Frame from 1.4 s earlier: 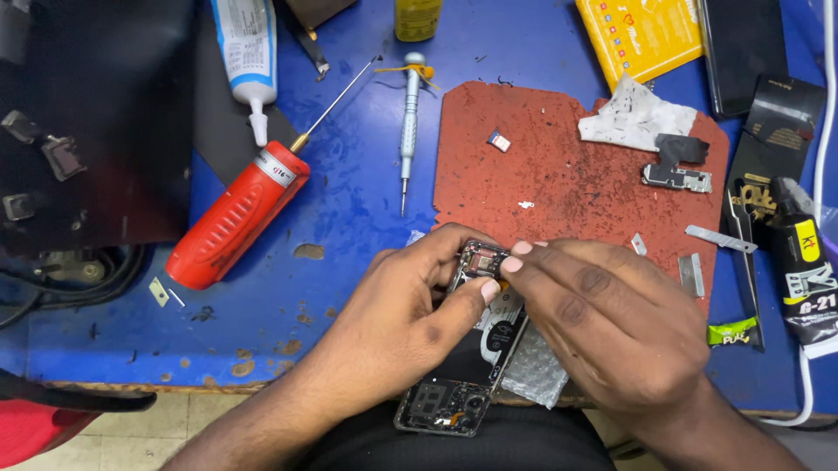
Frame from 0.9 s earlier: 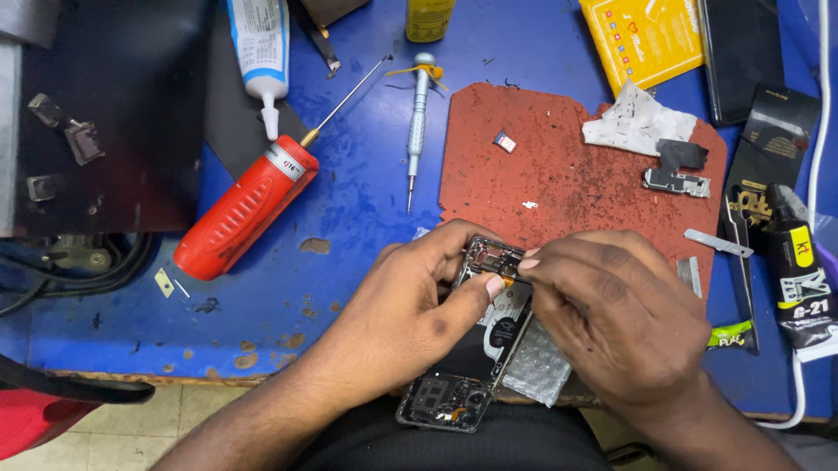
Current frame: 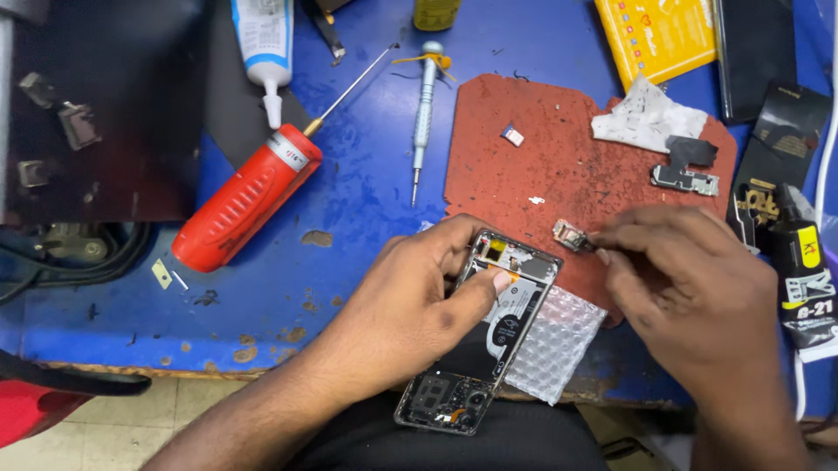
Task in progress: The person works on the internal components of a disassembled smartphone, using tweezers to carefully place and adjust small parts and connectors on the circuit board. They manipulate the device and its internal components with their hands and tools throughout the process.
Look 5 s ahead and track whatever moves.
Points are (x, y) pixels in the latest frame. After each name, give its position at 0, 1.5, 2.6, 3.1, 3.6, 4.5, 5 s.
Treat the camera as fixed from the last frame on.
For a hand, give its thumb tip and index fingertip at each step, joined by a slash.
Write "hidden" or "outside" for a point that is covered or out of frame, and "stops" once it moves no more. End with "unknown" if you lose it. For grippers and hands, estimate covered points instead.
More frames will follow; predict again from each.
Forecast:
metal tweezers: (745, 233) (745, 233) (813, 263) (696, 292) (641, 326) (750, 284) (546, 365)
left hand: (504, 277)/(502, 266) (502, 277)/(511, 250) (505, 277)/(512, 252) (507, 278)/(503, 270) (507, 279)/(500, 273) (507, 277)/(503, 269) (503, 285)/(486, 277)
right hand: (616, 259)/(612, 233) (785, 193)/(796, 177) outside/(829, 232) (586, 272)/(604, 253) (532, 274)/(556, 261) (649, 262)/(638, 244) (510, 277)/(502, 246)

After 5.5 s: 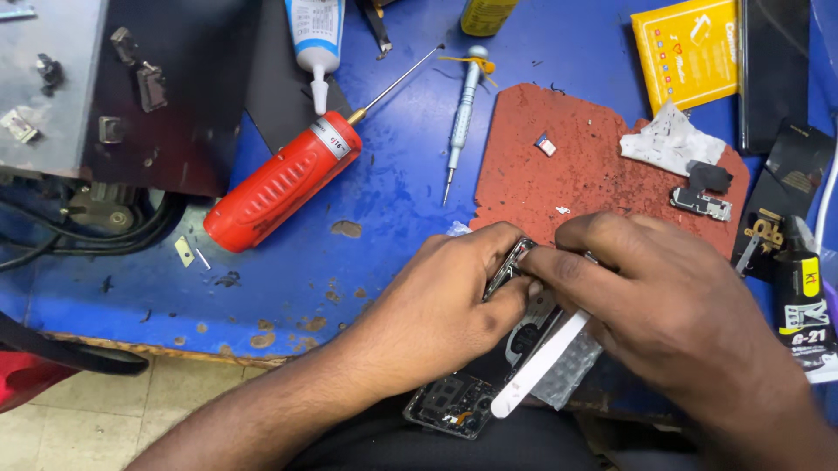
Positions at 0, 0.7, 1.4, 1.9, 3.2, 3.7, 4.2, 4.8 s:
small circuit board: hidden hidden hidden hidden (601, 249) (581, 254) (536, 263) (534, 265)
metal tweezers: (550, 351) (526, 333) (547, 323) (543, 331) (713, 273) stops
left hand: (531, 288)/(515, 281) (524, 285)/(517, 273) (523, 291)/(522, 272) (525, 287)/(525, 272) (529, 289)/(540, 260) (533, 289)/(534, 275) (530, 291)/(524, 282) (527, 290)/(520, 284)
right hand: (558, 298)/(529, 251) (565, 297)/(529, 243) (549, 279)/(535, 246) (536, 281)/(528, 246) (639, 283)/(658, 257) (608, 280)/(626, 255) (565, 283)/(609, 255) (553, 287)/(596, 256)

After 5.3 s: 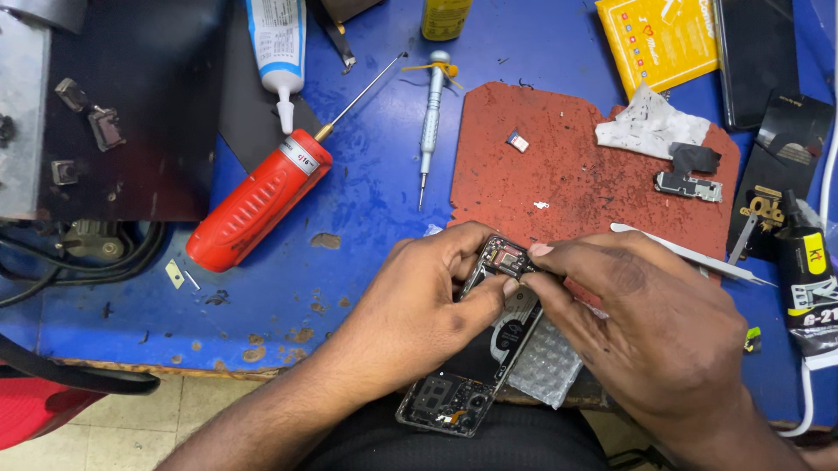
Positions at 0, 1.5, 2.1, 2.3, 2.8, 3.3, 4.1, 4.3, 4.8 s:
small circuit board: (509, 260) (512, 257) (505, 257) (504, 257) (506, 257) (519, 265) (528, 265) stops
right hand: (528, 279)/(555, 251) (540, 280)/(545, 248) (536, 301)/(527, 251) (535, 305)/(523, 255) (530, 294)/(530, 250) (548, 292)/(553, 259) (567, 279)/(582, 252) (555, 293)/(559, 256) (548, 288)/(558, 258)

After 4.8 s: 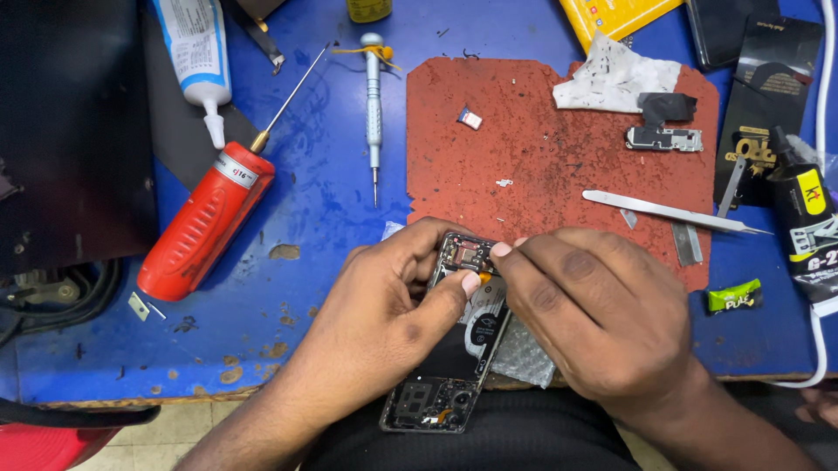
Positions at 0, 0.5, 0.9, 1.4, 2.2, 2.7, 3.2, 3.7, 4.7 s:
disassembled smartphone: (452, 334) (453, 335) (458, 333) (459, 332) (457, 337) (457, 339) (457, 343) (455, 341) (444, 349)
right hand: (501, 278)/(502, 245) (504, 276)/(507, 249) (504, 273)/(517, 243) (508, 277)/(515, 246) (502, 269)/(531, 245) (501, 276)/(524, 255) (498, 281)/(518, 258) (499, 282)/(478, 228) (529, 319)/(442, 250)

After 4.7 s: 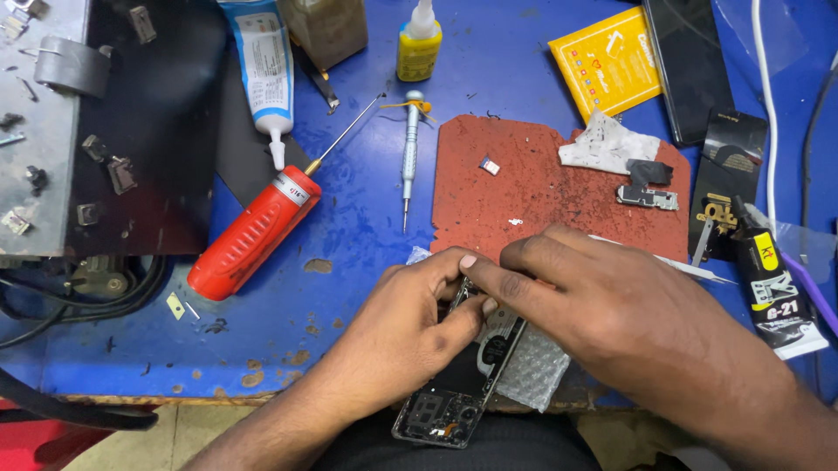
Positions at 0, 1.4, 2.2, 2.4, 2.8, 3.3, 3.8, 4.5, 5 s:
disassembled smartphone: (465, 356) (462, 358) (465, 351) (464, 352) (464, 354) (467, 347) (465, 346) (455, 331) (452, 243)
small circuit board: hidden hidden (601, 226) (615, 224) (649, 237) (710, 123) outside (694, 220) (657, 279)
left hand: (489, 305)/(492, 291) (487, 306)/(485, 289) (484, 303)/(492, 280) (481, 305)/(492, 277) (476, 306)/(483, 279) (484, 295)/(491, 270) (485, 291)/(492, 267) (469, 280)/(477, 255) (450, 218)/(448, 178)
right hand: (543, 328)/(475, 263) (528, 317)/(468, 262) (617, 245)/(591, 196) (630, 247)/(609, 195) (662, 239)/(645, 209) (684, 138)/(701, 109) (591, 25)/outside (736, 237)/(689, 176) (670, 302)/(660, 265)

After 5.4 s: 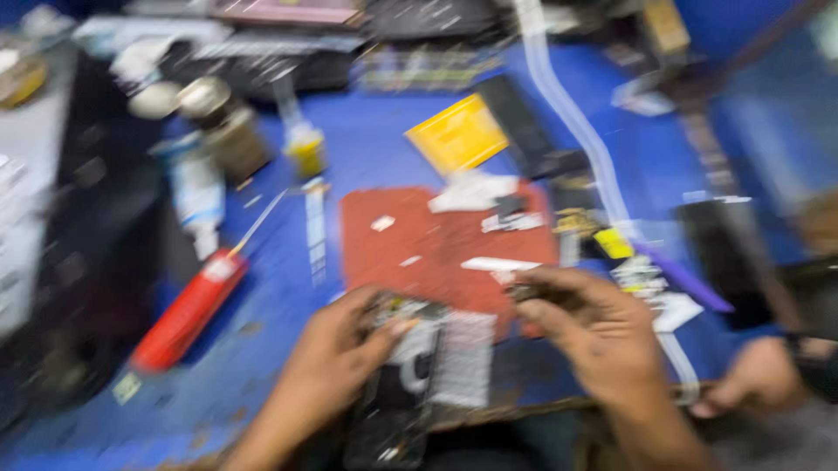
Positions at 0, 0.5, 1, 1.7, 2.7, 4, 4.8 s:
disassembled smartphone: (397, 379) (402, 394) (401, 394) (387, 398) stops
small circuit board: (521, 290) (439, 306) (422, 347) (406, 369) (450, 298) (394, 327) (394, 327)
left hand: (403, 332)/(409, 307) (410, 343)/(416, 328) (408, 349)/(410, 332) (399, 346)/(398, 343) (404, 341)/(399, 339) (405, 347)/(403, 338) (404, 348)/(402, 342)
right hand: (529, 312)/(526, 280) (458, 320)/(452, 294) (436, 341)/(431, 325) (417, 357)/(411, 339) (463, 305)/(468, 289) (421, 332)/(421, 319) (420, 332)/(417, 321)

